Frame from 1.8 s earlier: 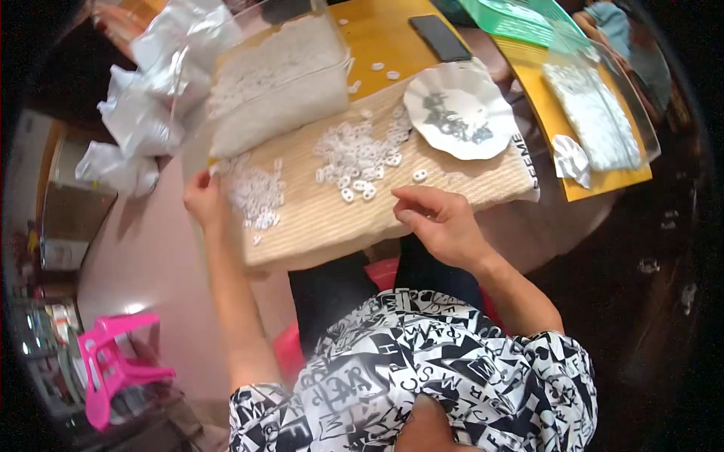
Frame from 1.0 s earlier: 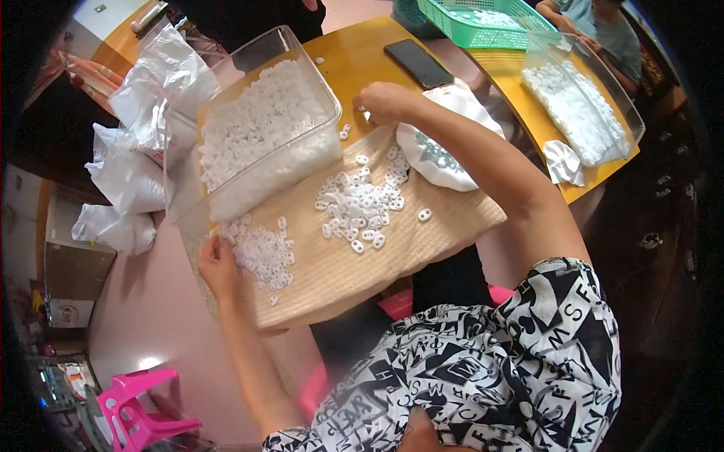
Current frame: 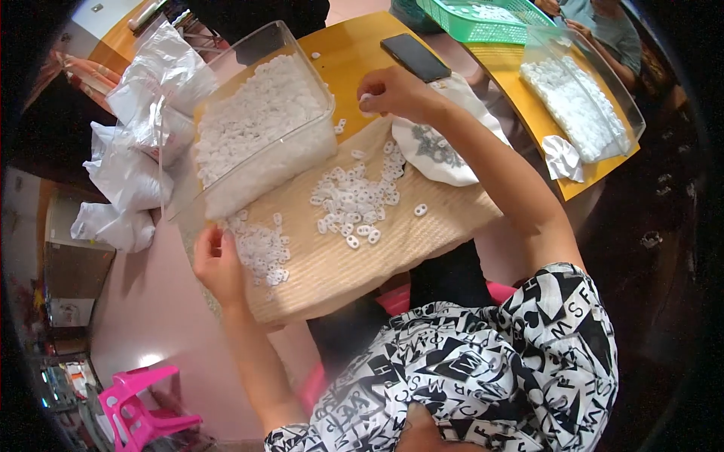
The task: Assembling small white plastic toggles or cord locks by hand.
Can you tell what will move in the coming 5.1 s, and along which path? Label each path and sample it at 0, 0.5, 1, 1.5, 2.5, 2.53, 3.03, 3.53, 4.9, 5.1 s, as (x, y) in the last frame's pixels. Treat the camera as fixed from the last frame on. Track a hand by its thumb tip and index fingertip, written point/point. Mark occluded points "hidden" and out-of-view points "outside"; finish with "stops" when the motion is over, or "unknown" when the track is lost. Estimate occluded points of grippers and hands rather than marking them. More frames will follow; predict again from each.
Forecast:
white oval cord lock: (365, 99) (384, 225) (390, 249) (388, 261) (388, 269) (388, 269) (383, 260) (386, 255) hidden hidden
white oval cord lock: hidden (374, 230) (376, 255) (370, 258) (360, 262) (360, 262) (361, 258) (367, 258) hidden hidden
left hand: (230, 233)/(219, 221) (382, 247)/(373, 226) (383, 277)/(374, 251) (380, 279)/(370, 255) (363, 282)/(358, 253) (364, 282)/(358, 253) (366, 280)/(356, 252) (370, 280)/(364, 255) (215, 227)/(213, 224) (217, 222)/(215, 219)
right hand: (363, 108)/(364, 104) (388, 228)/(371, 216) (401, 249)/(380, 232) (400, 263)/(378, 244) (393, 256)/(383, 255) (393, 256)/(382, 254) (394, 259)/(376, 249) (396, 256)/(384, 249) (376, 103)/(372, 102) (380, 109)/(377, 107)

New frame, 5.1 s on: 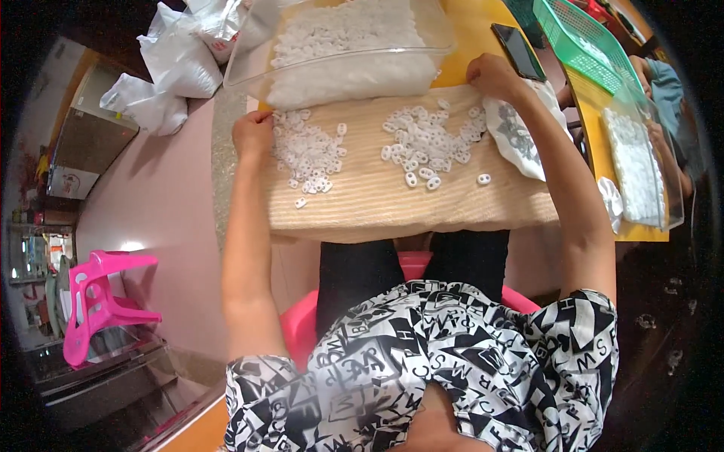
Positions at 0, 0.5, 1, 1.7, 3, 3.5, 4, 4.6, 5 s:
left hand: (270, 117)/(268, 113) (310, 127)/(307, 119) (406, 184)/(410, 175) (414, 166)/(416, 153) (404, 171)/(410, 161) (434, 158)/(437, 159) (445, 198)/(450, 193) (431, 212)/(432, 199) (434, 209)/(433, 200)
right hand: (475, 81)/(472, 78) (492, 111)/(489, 100) (557, 172)/(560, 163) (555, 142)/(553, 135) (528, 188)/(519, 187) (479, 229)/(476, 229) (476, 220)/(472, 218) (450, 205)/(446, 200) (458, 206)/(448, 203)

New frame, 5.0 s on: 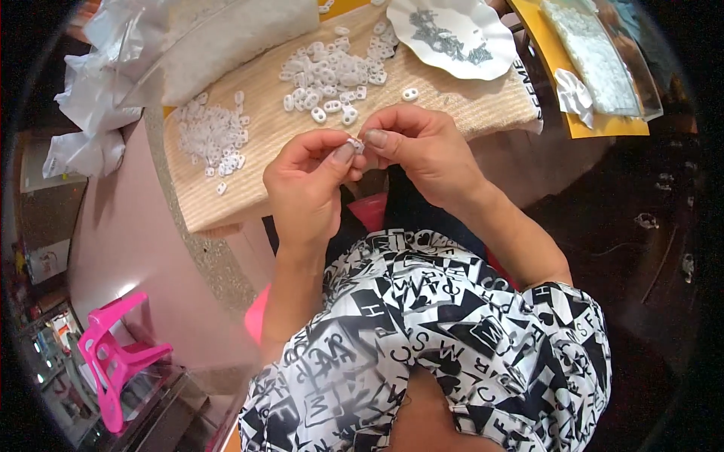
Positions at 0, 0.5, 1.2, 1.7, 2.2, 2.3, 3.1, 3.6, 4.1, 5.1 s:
white cord lock insert: (355, 145) (362, 146) (365, 152) (344, 137) (248, 134) (247, 139) (271, 140) (331, 153) (358, 161) (359, 161)
white two-hole cord lock shell: hidden hidden hidden (350, 116) (350, 116) (350, 116) (351, 118) (365, 125) (368, 153) (372, 154)
left hand: (347, 148)/(345, 138) (356, 152)/(353, 136) (363, 154)/(360, 148) (344, 142)/(336, 128) (247, 144)/(240, 128) (246, 148)/(239, 132) (268, 148)/(263, 133) (324, 162)/(323, 142) (352, 170)/(353, 150) (353, 169)/(352, 151)
right hand: (373, 136)/(363, 136) (377, 130)/(365, 135) (372, 143)/(367, 148) (385, 120)/(369, 108) (390, 114)/(384, 102) (390, 109)/(384, 98) (364, 124)/(358, 118) (375, 128)/(360, 123) (379, 156)/(367, 149) (379, 162)/(366, 150)

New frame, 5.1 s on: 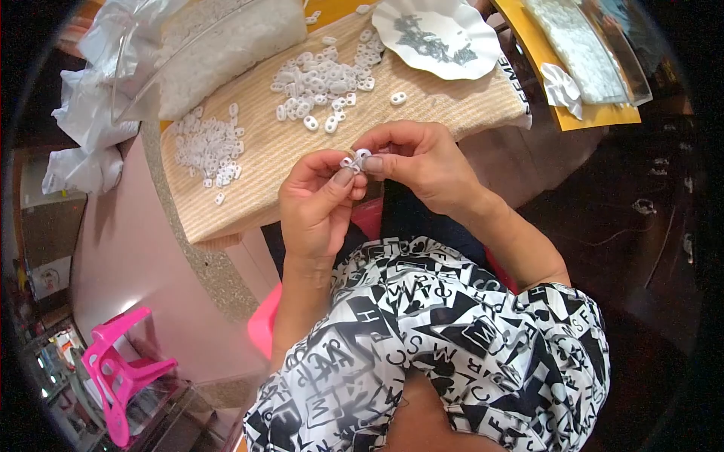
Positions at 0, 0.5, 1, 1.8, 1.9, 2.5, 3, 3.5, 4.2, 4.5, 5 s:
white cord lock insert: (350, 164) (350, 166) (355, 169) (355, 178) (356, 179) (362, 191) (360, 174) (377, 145) hidden hidden hidden
white two-hole cord lock shell: (362, 157) (371, 147) (370, 156) (360, 167) (361, 169) (365, 184) (363, 167) (380, 137) (361, 31) (356, 9) (352, 8)
left hand: (345, 172)/(342, 154) (342, 174)/(343, 155) (349, 178)/(349, 159) (359, 187)/(350, 159) (361, 187)/(350, 156) (372, 198)/(359, 178) (367, 189)/(352, 159) (326, 164)/(313, 145) (310, 154)/(302, 144) (311, 151)/(303, 140) (301, 142)/(299, 133)
right hand: (369, 164)/(357, 153) (384, 149)/(369, 136) (384, 160)/(373, 147) (373, 171)/(361, 162) (374, 172)/(362, 163) (372, 182)/(366, 177) (374, 164)/(361, 158) (388, 142)/(373, 132) (358, 9)/(357, 5) (353, 1)/outside (344, 44)/(343, 38)

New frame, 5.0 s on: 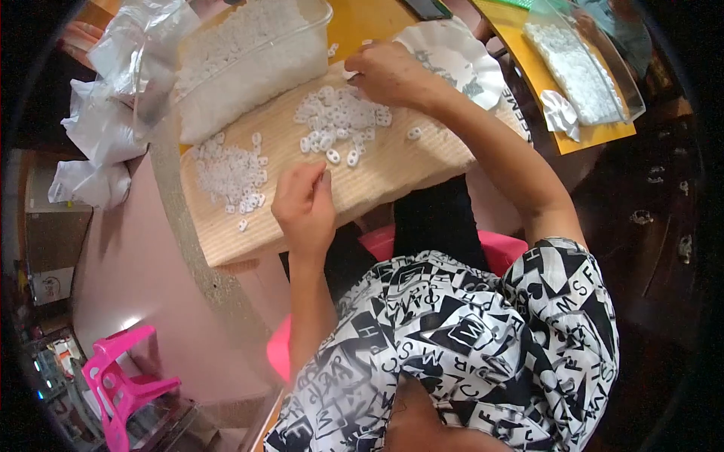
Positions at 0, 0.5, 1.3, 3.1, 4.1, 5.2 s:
white cord lock insert: hidden hidden (340, 174) (382, 200) (384, 206) (375, 194)
left hand: (323, 175)/(321, 166) (355, 156)/(354, 150) (331, 176)/(331, 165) (379, 208)/(374, 191) (381, 210)/(380, 201) (374, 201)/(368, 189)
right hand: (359, 79)/(358, 73) (458, 87)/(455, 80) (464, 77)/(458, 73) (398, 195)/(395, 195) (396, 200)/(395, 203) (394, 189)/(383, 187)

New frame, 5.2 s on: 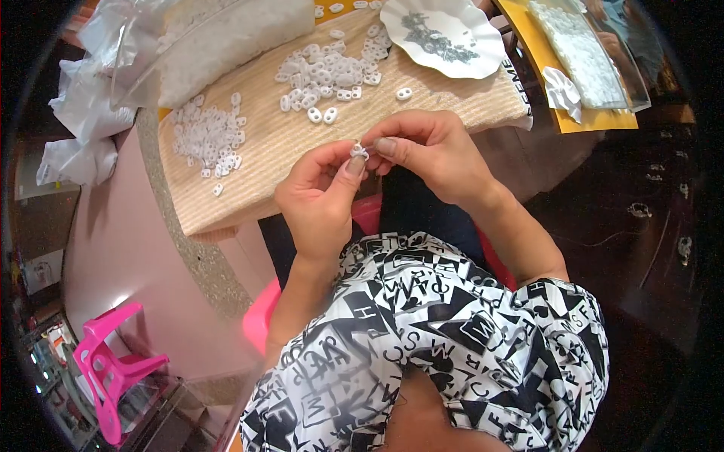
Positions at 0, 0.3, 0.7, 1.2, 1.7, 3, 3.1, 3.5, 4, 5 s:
white cord lock insert: (359, 151) (353, 143) (302, 139) (285, 136) (301, 134) hidden hidden hidden hidden hidden
white cord lock insert: hidden hidden hidden hidden hidden (355, 93) (355, 93) (358, 92) (356, 108) (349, 151)
left hand: (357, 159)/(351, 145) (347, 150)/(342, 137) (301, 148)/(294, 132) (285, 143)/(276, 133) (296, 141)/(291, 124) (339, 100)/(342, 96) (337, 100)/(343, 95) (354, 96)/(353, 93) (351, 110)/(351, 90) (344, 153)/(343, 143)
right hand: (380, 146)/(368, 144) (389, 124)/(379, 117) (473, 40)/(466, 33) (445, 33)/(438, 28) (453, 32)/(445, 27) (437, 79)/(433, 76) (432, 82)/(428, 79) (422, 93)/(418, 90) (400, 101)/(395, 106) (361, 142)/(358, 142)

